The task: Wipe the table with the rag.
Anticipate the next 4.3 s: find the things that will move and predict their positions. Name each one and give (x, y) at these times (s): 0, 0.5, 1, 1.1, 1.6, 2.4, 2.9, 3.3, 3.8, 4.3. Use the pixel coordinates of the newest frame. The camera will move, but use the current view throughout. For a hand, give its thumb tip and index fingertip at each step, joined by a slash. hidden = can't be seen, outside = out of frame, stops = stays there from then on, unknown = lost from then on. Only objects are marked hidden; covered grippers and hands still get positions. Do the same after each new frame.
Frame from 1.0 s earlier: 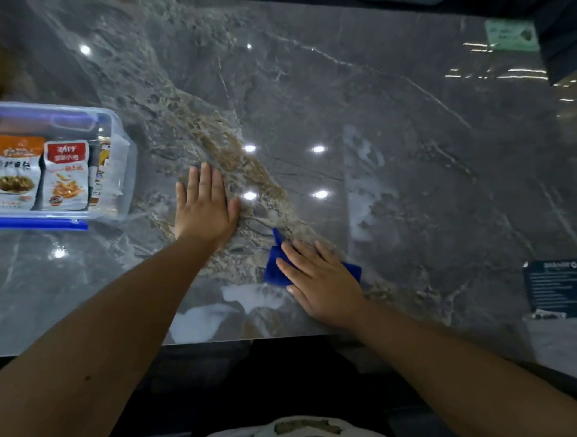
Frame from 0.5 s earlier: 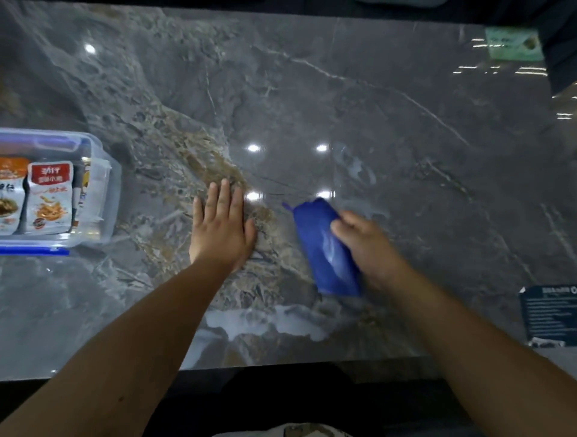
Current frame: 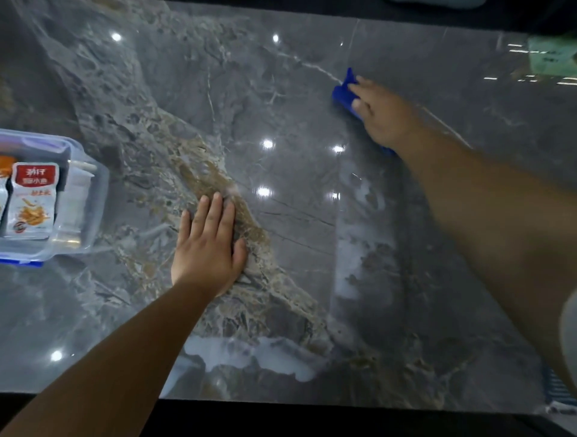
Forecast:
blue rag: (362, 113) (356, 216) (343, 331) (342, 340) (402, 310) (432, 200) (392, 356) (412, 354) (402, 349) (392, 341)
left hand: (240, 237)/(225, 200) (240, 237)/(225, 200) (240, 237)/(225, 200) (240, 237)/(225, 201) (277, 237)/(262, 204) (275, 239)/(261, 203) (274, 238)/(262, 203) (181, 280)/(177, 243) (83, 306)/(83, 272) (76, 302)/(74, 268)
right hand: (358, 102)/(354, 84) (341, 229)/(335, 204) (326, 344)/(318, 313) (324, 354)/(315, 322) (424, 283)/(412, 288) (413, 207)/(410, 182) (376, 355)/(373, 326) (412, 345)/(421, 323) (422, 349)/(424, 330) (377, 339)/(396, 309)

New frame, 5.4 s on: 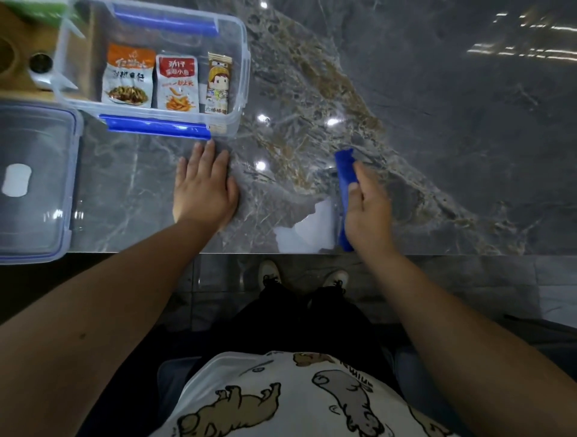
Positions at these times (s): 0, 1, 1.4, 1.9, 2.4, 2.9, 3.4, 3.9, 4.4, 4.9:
blue rag: (348, 200) (374, 195) (431, 190) (494, 185) (391, 184) (244, 231) (201, 231) (408, 217) (526, 217) outside
left hand: (231, 176)/(221, 150) (230, 176)/(221, 151) (232, 176)/(221, 151) (231, 177)/(220, 151) (231, 178)/(221, 151) (215, 166)/(215, 150) (132, 151)/(148, 147) (391, 173)/(417, 128) (538, 183)/(512, 192) outside
right hand: (356, 181)/(358, 162) (367, 203)/(373, 180) (450, 175)/(443, 165) (512, 170)/(508, 164) (383, 193)/(391, 170) (237, 247)/(226, 223) (204, 217)/(193, 211) (413, 192)/(383, 176) (532, 223)/(536, 220) outside

